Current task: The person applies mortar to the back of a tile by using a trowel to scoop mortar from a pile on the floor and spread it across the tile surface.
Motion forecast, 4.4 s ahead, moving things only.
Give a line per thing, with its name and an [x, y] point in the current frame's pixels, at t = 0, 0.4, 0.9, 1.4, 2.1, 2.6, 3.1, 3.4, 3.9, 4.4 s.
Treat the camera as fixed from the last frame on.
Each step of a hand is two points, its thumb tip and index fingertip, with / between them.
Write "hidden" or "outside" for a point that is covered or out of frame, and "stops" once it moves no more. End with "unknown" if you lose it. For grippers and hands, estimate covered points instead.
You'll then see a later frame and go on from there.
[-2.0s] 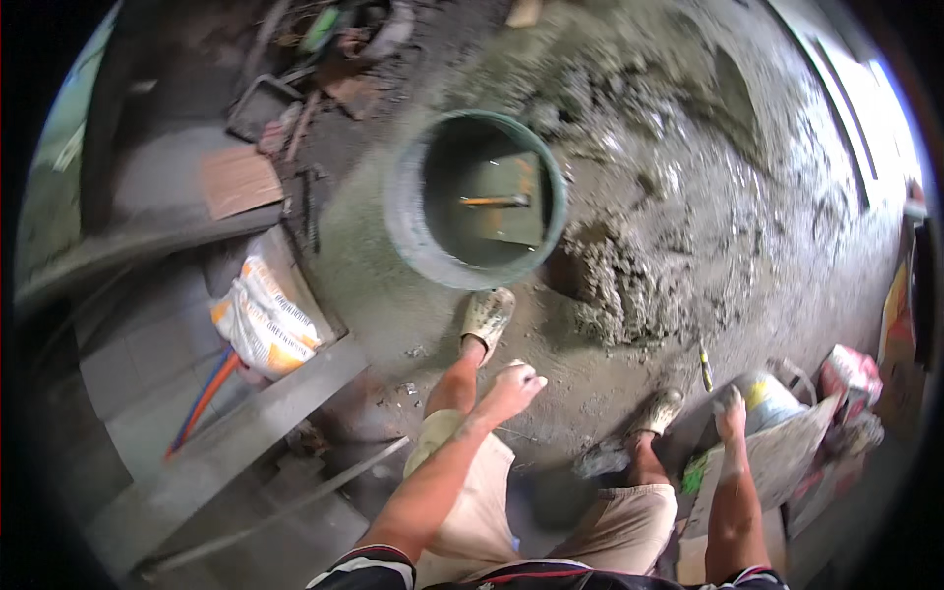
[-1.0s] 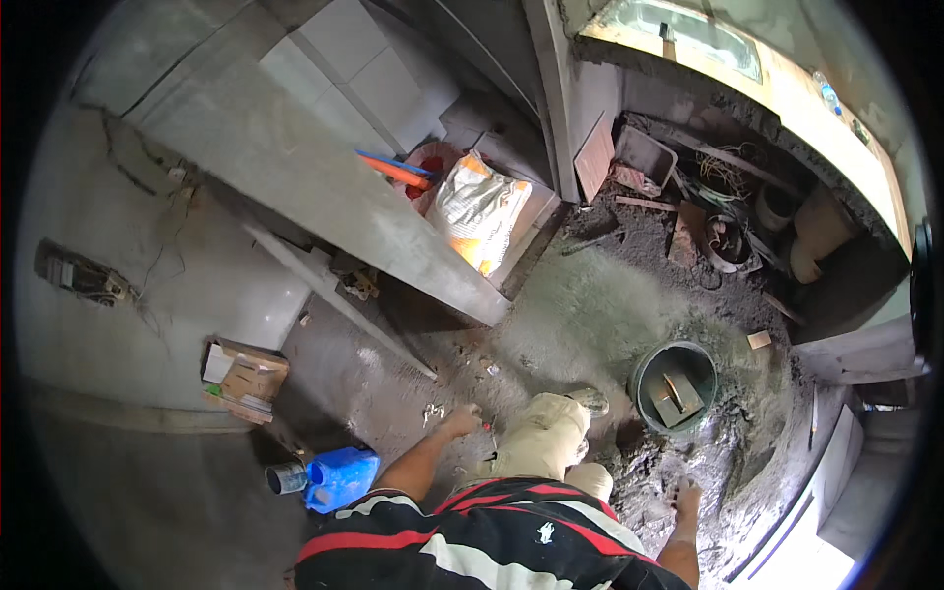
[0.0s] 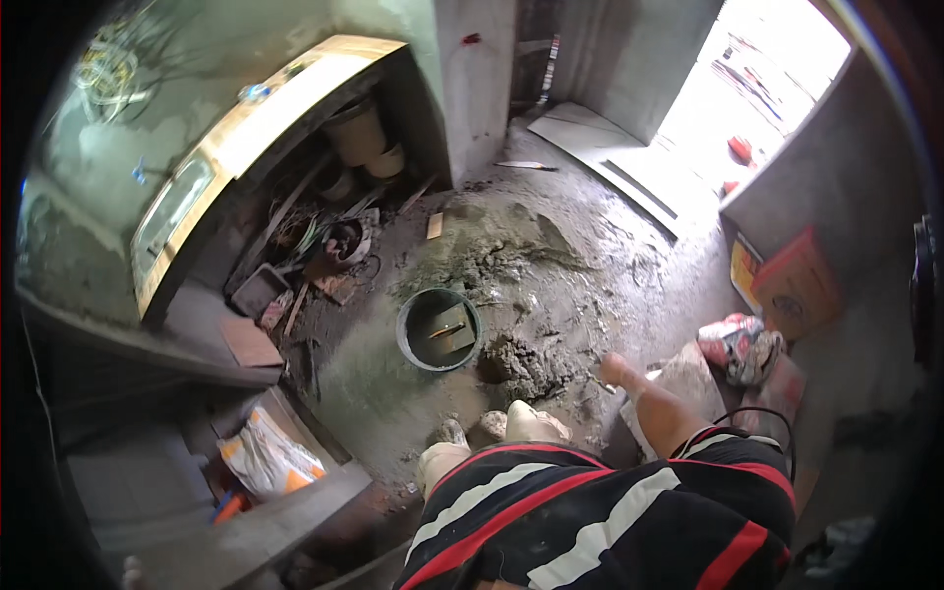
square mortar-stained board: [681, 392] [681, 392] [681, 392] [681, 392] [681, 392] [690, 415] [693, 407] [670, 380] [483, 316] [427, 317]
left hand: [230, 542]/[211, 522] [424, 499]/[473, 479] outside [482, 404]/[474, 400] [518, 343]/[518, 340] [625, 383]/[619, 376] [653, 375]/[645, 381] [599, 371]/[594, 384] [404, 361]/[404, 369] [396, 387]/[384, 388]
right hand: [597, 380]/[600, 378] [608, 443]/[613, 446] [587, 502]/[585, 508] [620, 505]/[618, 502] [638, 487]/[629, 496] [698, 472]/[693, 482] [705, 471]/[693, 481] [700, 453]/[692, 456] [552, 326]/[554, 335] [563, 396]/[570, 395]

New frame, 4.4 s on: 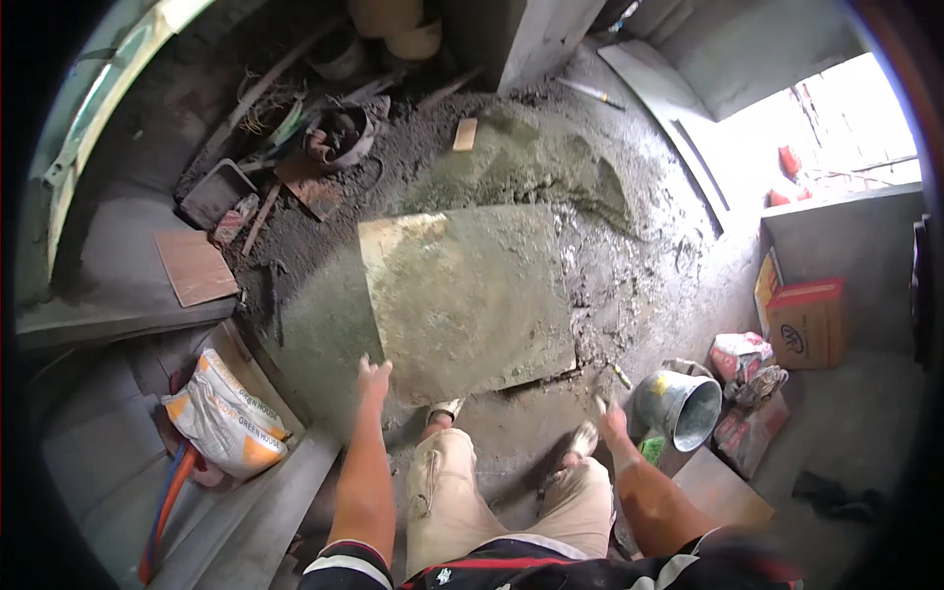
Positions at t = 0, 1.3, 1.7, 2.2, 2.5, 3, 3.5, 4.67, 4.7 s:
white rectangular tile with ribbed back: outside outside outside outside outside outside outside [498, 255] [506, 273]
left hand: [388, 363]/[368, 357] [281, 440]/[272, 421] [221, 356]/[220, 346] [152, 268]/[159, 258] unknown
right hand: [599, 407]/[604, 405] [559, 443]/[558, 444] [522, 427]/[519, 432] [543, 420]/[537, 420] [533, 260]/[540, 260] outside outside [474, 366]/[461, 366] [479, 377]/[467, 376]

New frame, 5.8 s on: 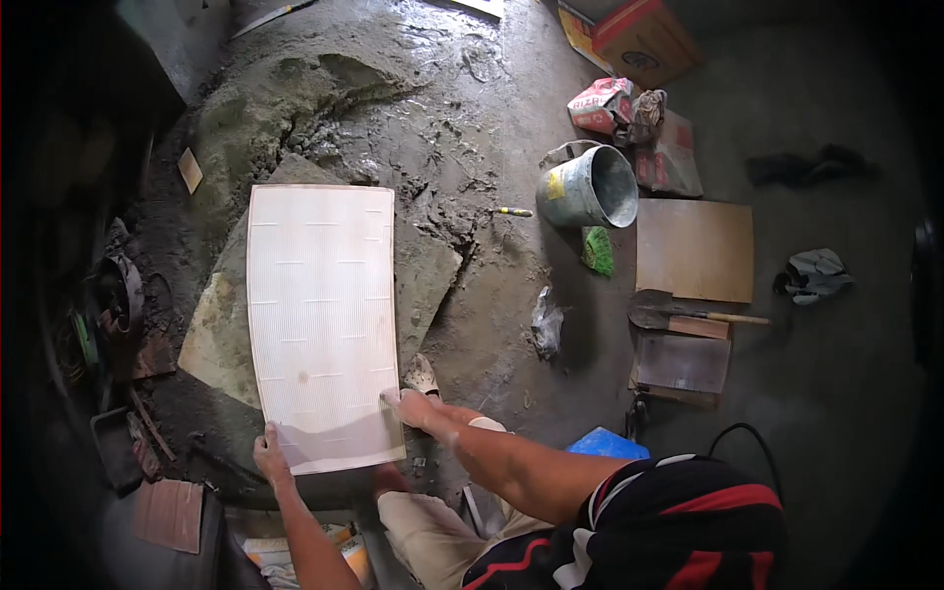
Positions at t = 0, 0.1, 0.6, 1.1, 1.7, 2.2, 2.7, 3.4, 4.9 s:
white rectangular tile with ribbed back: [323, 327] [312, 335] [307, 338] [321, 334] stops
empty gray bucket with rope handle: [588, 189] [588, 189] [588, 189] [588, 189] [588, 189] [588, 189] [588, 191] [607, 209] [570, 262]
left hand: [268, 425]/[275, 441] [266, 431]/[273, 447] [263, 459]/[244, 458] [352, 549]/[342, 548] [330, 506]/[314, 496] [399, 535]/[390, 535] [535, 522]/[513, 530] [541, 441]/[514, 448] [368, 486]/[356, 492]
right hand: [381, 395]/[394, 402] [376, 395]/[393, 404] [441, 389]/[449, 384] [510, 355]/[515, 351] [568, 379]/[567, 379] [603, 282]/[599, 289] [596, 220]/[577, 231] [612, 248]/[605, 249] [539, 304]/[532, 313]

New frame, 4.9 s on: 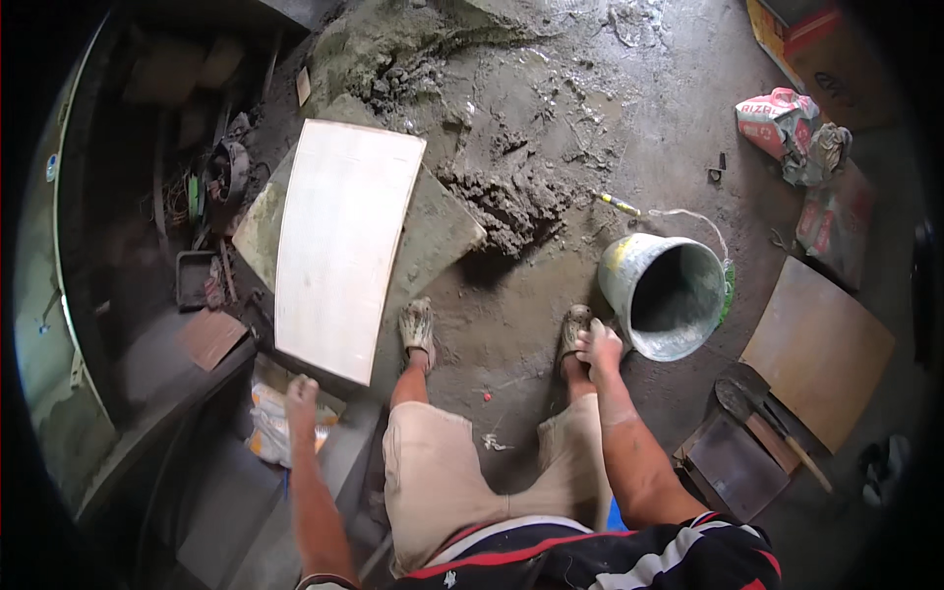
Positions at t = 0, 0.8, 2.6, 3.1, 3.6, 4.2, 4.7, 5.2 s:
square mortar-stained board: [354, 236] [382, 217] [664, 280] [663, 265] stops
white rectangular tile with ribbed back: [342, 248] [372, 241] [661, 298] [649, 304] stops
left hand: [310, 382]/[307, 380] [275, 259]/[286, 266] [592, 257]/[555, 237] [402, 415]/[367, 392] [375, 406]/[349, 385] [392, 397]/[366, 378] [411, 393]/[382, 378] [412, 392]/[385, 378]
right hand: [594, 320]/[587, 326] [490, 207]/[504, 226] [743, 337]/[740, 339] [379, 262]/[385, 254] [356, 251]/[367, 257] [622, 302]/[620, 326] [800, 378]/[788, 393] [788, 394]/[772, 404]

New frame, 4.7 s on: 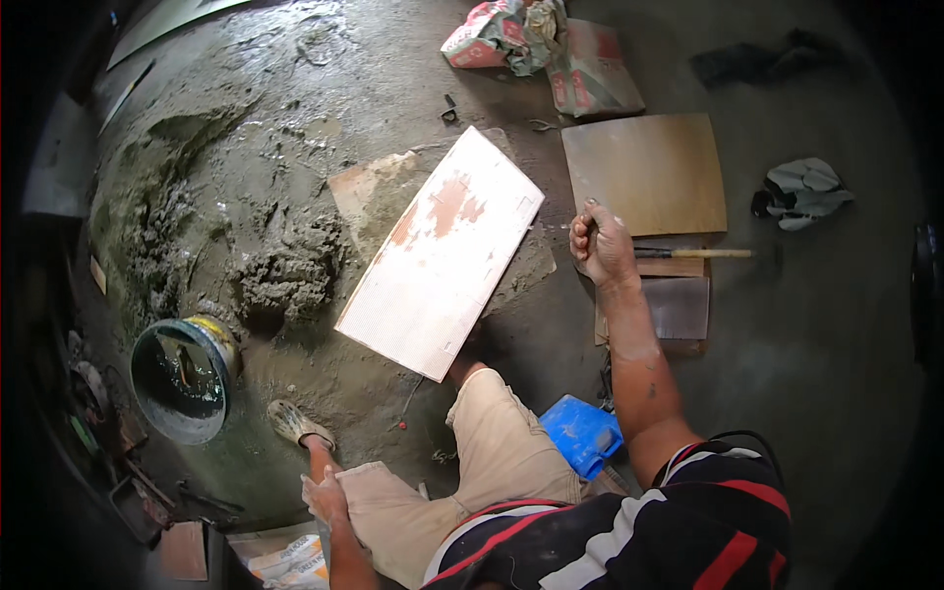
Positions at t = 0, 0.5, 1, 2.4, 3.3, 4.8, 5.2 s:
left hand: [329, 470]/[302, 477] [330, 469]/[305, 475] [320, 480]/[296, 487] [326, 479]/[304, 484] [304, 498]/[290, 502] [310, 497]/[294, 502] [317, 508]/[298, 510]
right hand: [589, 200]/[588, 219] [594, 220]/[588, 238] [286, 338]/[286, 328] [457, 290]/[460, 283] [209, 393]/[212, 389] [204, 408]/[209, 406] [197, 412]/[205, 403]

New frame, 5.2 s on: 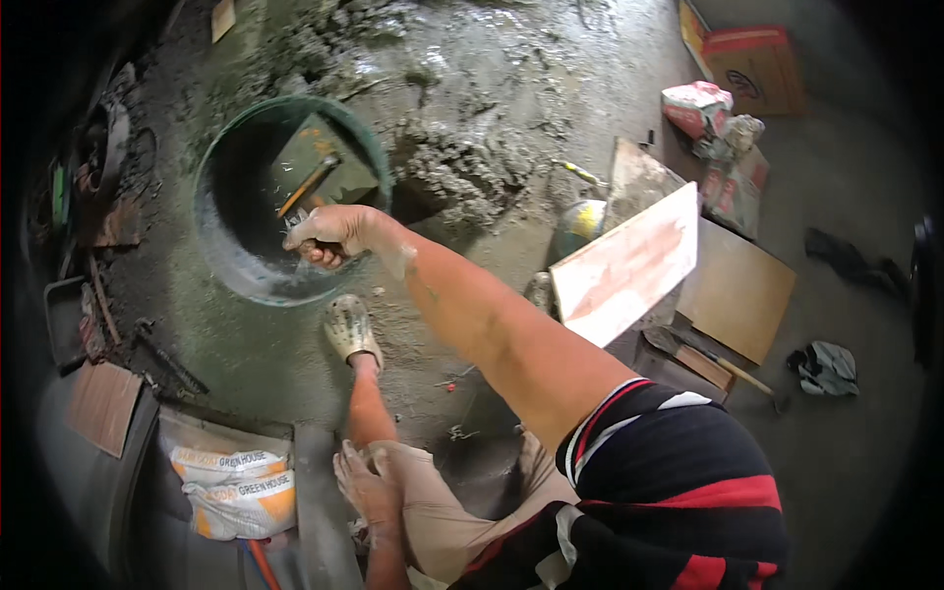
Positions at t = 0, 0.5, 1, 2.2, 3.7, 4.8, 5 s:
left hand: [382, 456]/[344, 447] [412, 431]/[374, 422] [397, 432]/[356, 426] [422, 424]/[385, 421] [391, 443]/[354, 435] [386, 440]/[348, 432] [383, 441]/[346, 431]
right hand: [287, 256]/[317, 251] [617, 319]/[613, 322] [441, 238]/[431, 239] [699, 226]/[690, 223] [428, 263]/[460, 277] [291, 239]/[296, 239] [285, 230]/[298, 242]

